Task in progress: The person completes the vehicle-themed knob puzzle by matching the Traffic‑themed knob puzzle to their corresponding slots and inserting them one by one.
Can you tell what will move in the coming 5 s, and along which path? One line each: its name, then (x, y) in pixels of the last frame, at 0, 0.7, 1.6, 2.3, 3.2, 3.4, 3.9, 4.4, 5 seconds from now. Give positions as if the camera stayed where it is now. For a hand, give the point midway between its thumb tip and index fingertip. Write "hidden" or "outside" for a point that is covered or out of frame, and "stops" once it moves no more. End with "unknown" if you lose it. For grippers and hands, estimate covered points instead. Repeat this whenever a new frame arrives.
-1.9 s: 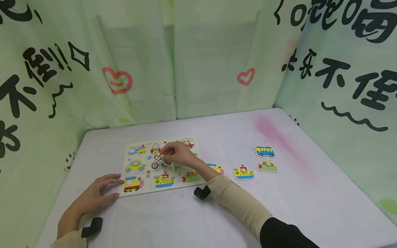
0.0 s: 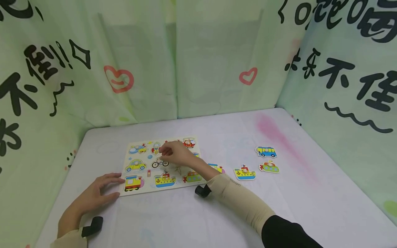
right hand: (167, 155) (190, 146) (211, 149) (223, 152) (243, 154) (247, 154) (260, 151) (268, 151) (268, 150)

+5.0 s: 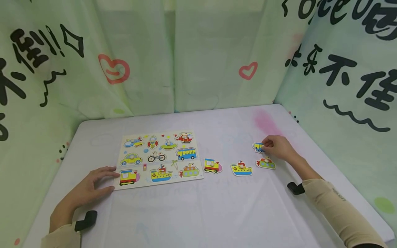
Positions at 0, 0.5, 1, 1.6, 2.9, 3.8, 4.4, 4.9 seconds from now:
blue bus puzzle piece: (262, 147) (262, 148) (258, 146) (240, 142) (198, 147) (186, 155) stops
right hand: (266, 146) (266, 147) (263, 144) (245, 141) (206, 145) (193, 152) (190, 152) (190, 152)

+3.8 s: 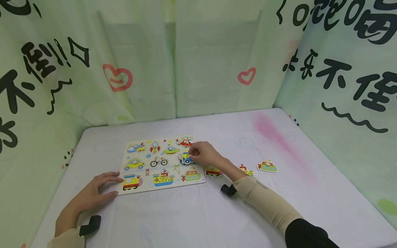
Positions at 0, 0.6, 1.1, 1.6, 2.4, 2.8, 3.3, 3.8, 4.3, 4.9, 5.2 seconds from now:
red and yellow train puzzle piece: (213, 172) (213, 172) (213, 172) (213, 172) (213, 172) (213, 169) (212, 170) (212, 168) (206, 163) (193, 160) (187, 159)
right hand: (195, 156) (192, 156) (191, 156) (200, 156) (211, 162) (217, 165) (216, 168) (217, 166) (211, 161) (199, 159) (193, 158)

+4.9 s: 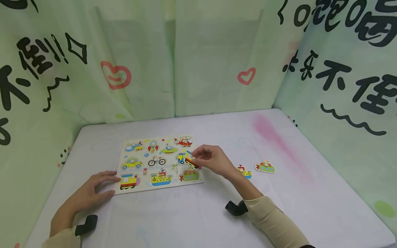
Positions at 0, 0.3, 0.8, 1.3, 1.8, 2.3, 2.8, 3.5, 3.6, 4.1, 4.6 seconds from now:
red and yellow train puzzle piece: (192, 160) (185, 160) (177, 162) (169, 161) (157, 165) (147, 174) (138, 178) (129, 183) stops
right hand: (198, 159) (192, 158) (183, 159) (175, 159) (163, 164) (154, 170) (145, 174) (138, 179) (137, 179) stops

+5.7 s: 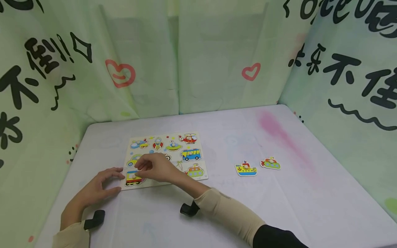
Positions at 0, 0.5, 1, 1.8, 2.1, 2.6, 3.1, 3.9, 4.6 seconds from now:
right hand: (144, 170) (150, 170) (160, 171) (191, 165) (199, 164) (216, 163) (233, 163) (246, 163) (248, 165)

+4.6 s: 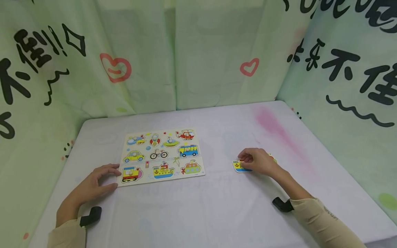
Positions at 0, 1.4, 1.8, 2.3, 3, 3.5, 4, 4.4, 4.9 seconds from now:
yellow and blue ship puzzle piece: (242, 165) (210, 156) (202, 154) (192, 155) (175, 163) (166, 168) (162, 171) stops
right hand: (245, 161) (212, 150) (204, 149) (196, 149) (180, 157) (171, 162) (167, 166) stops

